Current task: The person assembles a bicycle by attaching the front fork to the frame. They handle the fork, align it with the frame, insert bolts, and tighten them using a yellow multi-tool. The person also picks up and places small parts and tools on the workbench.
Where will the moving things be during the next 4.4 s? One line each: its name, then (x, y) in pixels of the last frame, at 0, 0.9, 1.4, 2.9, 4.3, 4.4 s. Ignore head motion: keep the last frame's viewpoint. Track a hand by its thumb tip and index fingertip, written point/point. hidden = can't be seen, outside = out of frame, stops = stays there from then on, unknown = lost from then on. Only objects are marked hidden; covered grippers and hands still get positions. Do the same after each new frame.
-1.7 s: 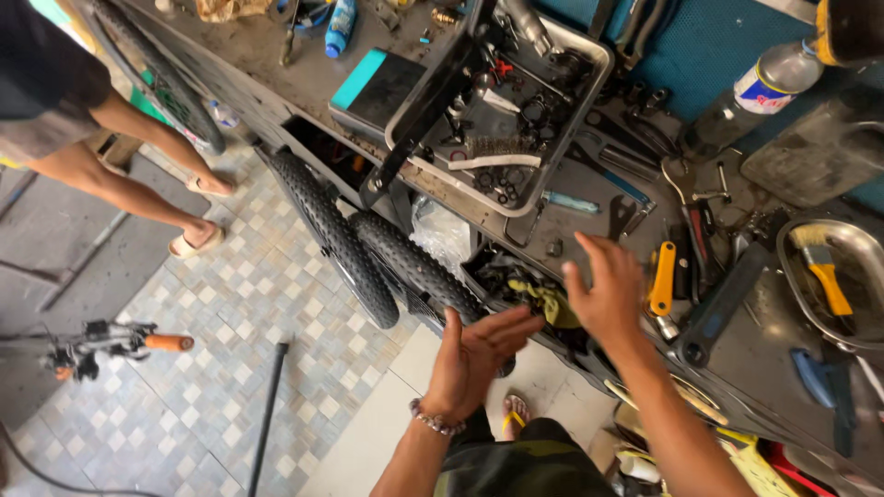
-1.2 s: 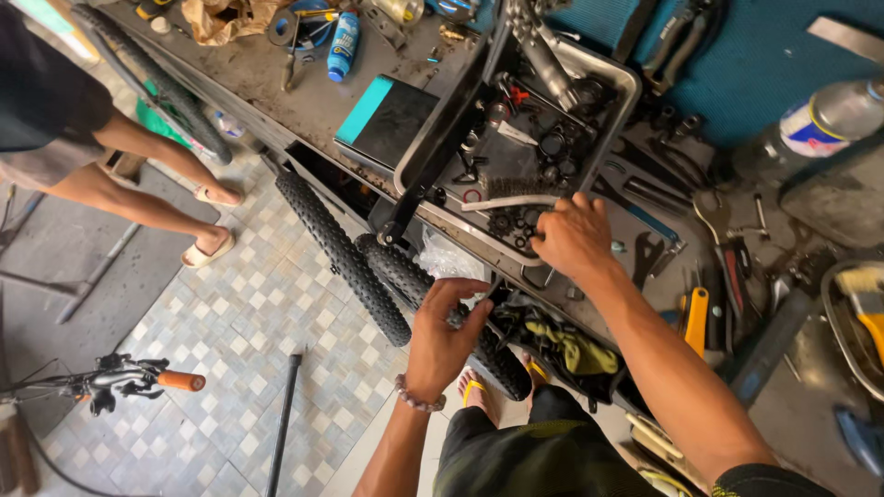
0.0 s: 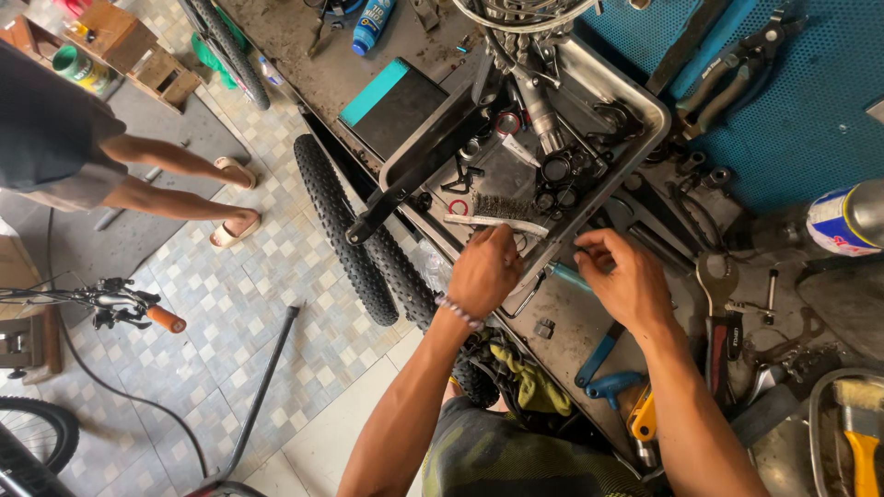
black pivot bolt: hidden hidden hidden (502, 405) (540, 486) (563, 481)
small metal washer: hidden (511, 269) (471, 287) (464, 415) (537, 488) hidden
left hand: (524, 260)/(508, 248) (503, 270)/(506, 257) (461, 288)/(466, 277) (450, 417)/(460, 396) (529, 488)/(546, 475) (558, 486)/(571, 468)
right hand: (578, 258)/(581, 243) (526, 260)/(520, 241) (554, 138)/(552, 118) (512, 407)/(510, 404) outside/(541, 469) (573, 496)/(563, 467)

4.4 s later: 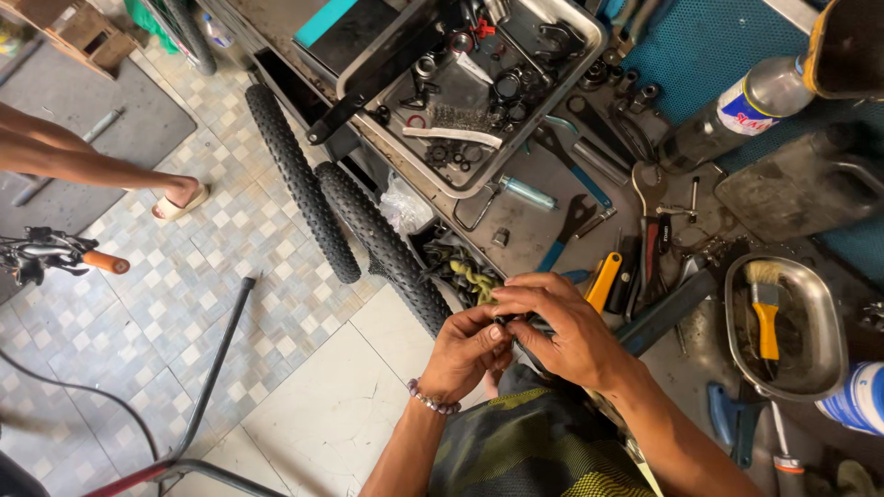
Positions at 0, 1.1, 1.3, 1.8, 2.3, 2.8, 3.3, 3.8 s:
teal grease tube: (526, 192) (599, 242) (580, 259) (569, 265) (567, 242) (564, 216) stops
black pivot bolt: (500, 320) (515, 289) (519, 292) (518, 295) (510, 299) (488, 303) (464, 310) (444, 315)
left hand: (496, 327)/(509, 318) (524, 308)/(511, 271) (527, 311)/(512, 276) (528, 316)/(514, 280) (521, 318)/(507, 279) (497, 325)/(486, 286) (467, 328)/(457, 292) (447, 340)/(438, 299)
right hand: (509, 330)/(497, 297) (651, 199)/(606, 239) (615, 209)/(588, 258) (610, 215)/(588, 260) (538, 199)/(541, 219) (511, 291)/(483, 309) (508, 320)/(456, 306) (486, 304)/(445, 321)

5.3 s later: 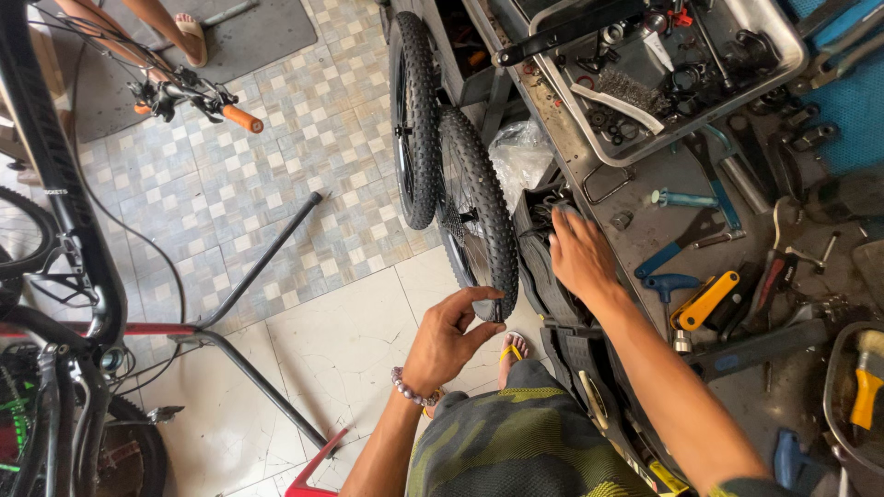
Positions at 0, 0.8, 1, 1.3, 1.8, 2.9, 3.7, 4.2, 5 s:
black pivot bolt: (496, 311) (401, 382) (309, 398) (192, 425) (143, 377) (130, 351) hidden hidden hidden
small metal washer: hidden hidden hidden hidden hidden (89, 383) (92, 364) (93, 352) (88, 350)
left hand: (502, 329)/(498, 293) (411, 396)/(395, 366) (325, 412)/(302, 385) (215, 432)/(174, 415) (154, 383)/(125, 379) (47, 396)/(88, 359) (114, 381)/(111, 356) (86, 362)/(74, 352) (105, 347)/(118, 343)
right hand: (552, 240)/(560, 210) (606, 231)/(605, 235) (545, 219)/(568, 226) (276, 364)/(269, 336) (158, 379)/(150, 360) (114, 376)/(116, 364) (103, 348)/(92, 339) (106, 345)/(80, 331) (95, 350)/(54, 352)

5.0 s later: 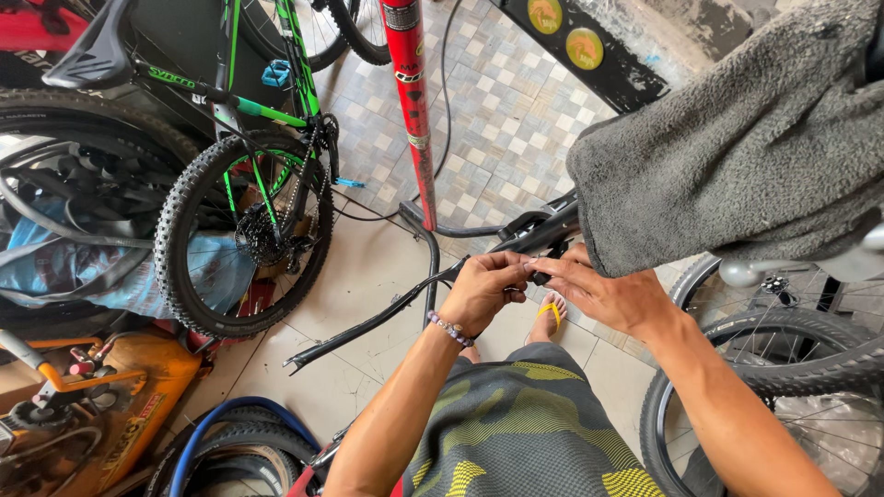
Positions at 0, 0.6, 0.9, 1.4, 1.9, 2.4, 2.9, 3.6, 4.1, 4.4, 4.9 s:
black bicycle fork (stay piece): (373, 404) (373, 404) (373, 404) (373, 404) (377, 399) (370, 422) (405, 446) (418, 455) (413, 435) (417, 421) (420, 409)
left hand: (527, 265)/(533, 268) (533, 296)/(528, 272) (534, 296)/(527, 273) (538, 292)/(524, 273) (492, 301)/(485, 279) (504, 315)/(478, 314) (500, 287)/(495, 303) (510, 296)/(514, 299) (520, 291)/(513, 302) (521, 291)/(516, 303) (526, 289)/(518, 292)

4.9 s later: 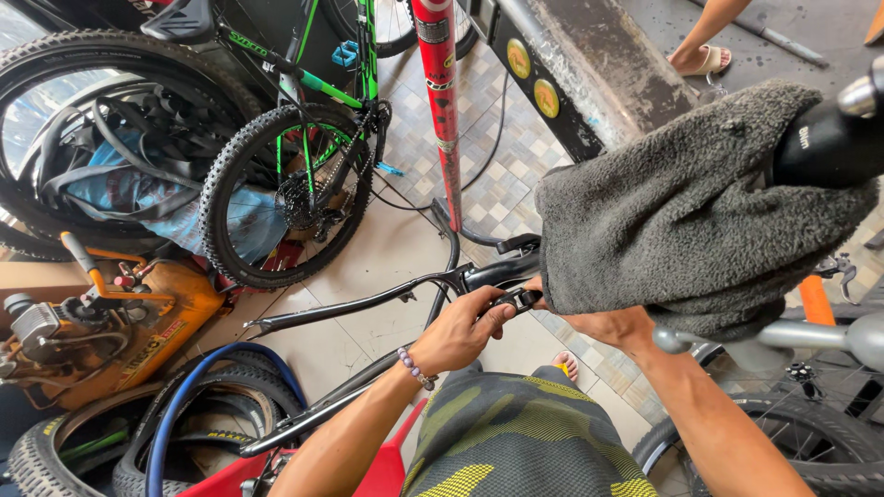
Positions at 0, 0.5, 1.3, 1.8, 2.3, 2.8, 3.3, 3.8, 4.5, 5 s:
black bicycle fork (stay piece): (345, 391) (347, 393) (285, 438) hidden hidden hidden hidden hidden hidden hidden
left hand: (511, 307)/(507, 308) (510, 304)/(506, 307) (518, 294)/(514, 306) (512, 292)/(516, 296) (503, 297)/(500, 307) (489, 319)/(494, 310) (490, 315)/(493, 322) (495, 307)/(500, 313) (507, 362)/(500, 309) outside
right hand: (532, 306)/(520, 289) (543, 306)/(534, 286) (542, 306)/(543, 295) (562, 335)/(549, 312) (530, 338)/(528, 314) (515, 334)/(527, 322) (517, 336)/(516, 327) (515, 328)/(516, 316) (560, 366)/(571, 362) outside

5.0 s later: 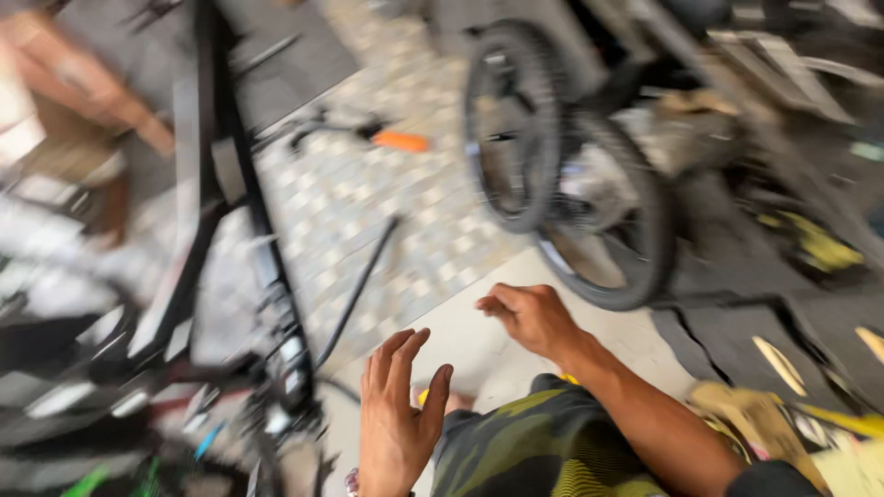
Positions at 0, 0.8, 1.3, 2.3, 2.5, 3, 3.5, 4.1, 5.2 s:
yellow folding multi-tool: hidden outside outside outside outside (756, 228) (524, 346) (450, 326) (334, 352)
left hand: (446, 370)/(421, 332) (760, 299)/(761, 265) (855, 236)/(861, 207) outside outside/(883, 208) (716, 273)/(692, 254) (530, 343)/(467, 310) (451, 337)/(384, 302) (366, 360)/(285, 340)
right hand: (484, 305)/(486, 304) (859, 251)/(862, 220) outside outside outside (761, 240)/(778, 178) (568, 367)/(513, 317) (452, 328)/(416, 321) (338, 308)/(309, 335)

